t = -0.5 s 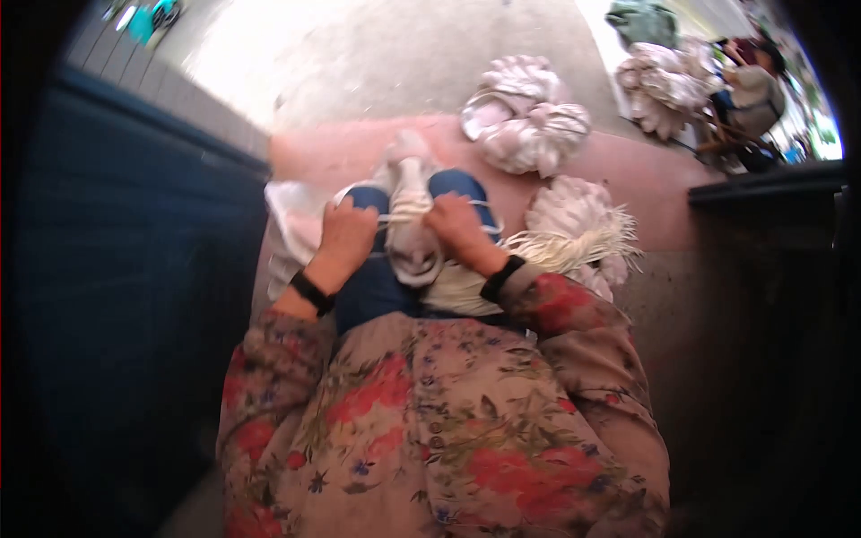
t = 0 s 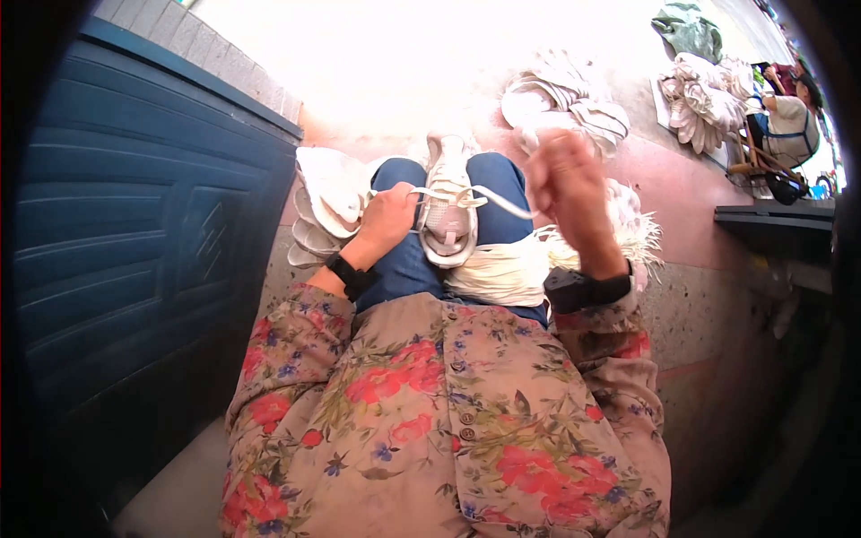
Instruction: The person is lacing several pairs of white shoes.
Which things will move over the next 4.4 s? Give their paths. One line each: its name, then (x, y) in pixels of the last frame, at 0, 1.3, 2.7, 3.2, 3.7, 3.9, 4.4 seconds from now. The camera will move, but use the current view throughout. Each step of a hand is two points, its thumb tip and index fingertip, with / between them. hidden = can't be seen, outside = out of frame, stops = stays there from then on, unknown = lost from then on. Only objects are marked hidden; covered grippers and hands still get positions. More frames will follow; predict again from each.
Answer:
left hand: (413, 193)/(409, 195) (432, 171)/(436, 164) (406, 211)/(405, 208) (418, 205)/(415, 211) (429, 210)/(420, 213) (424, 216)/(417, 215) (435, 213)/(433, 212)
right hand: (551, 145)/(540, 152) (622, 117)/(611, 126) (472, 219)/(473, 217) (477, 213)/(483, 214) (474, 218)/(483, 220) (475, 216)/(481, 213) (470, 218)/(472, 220)

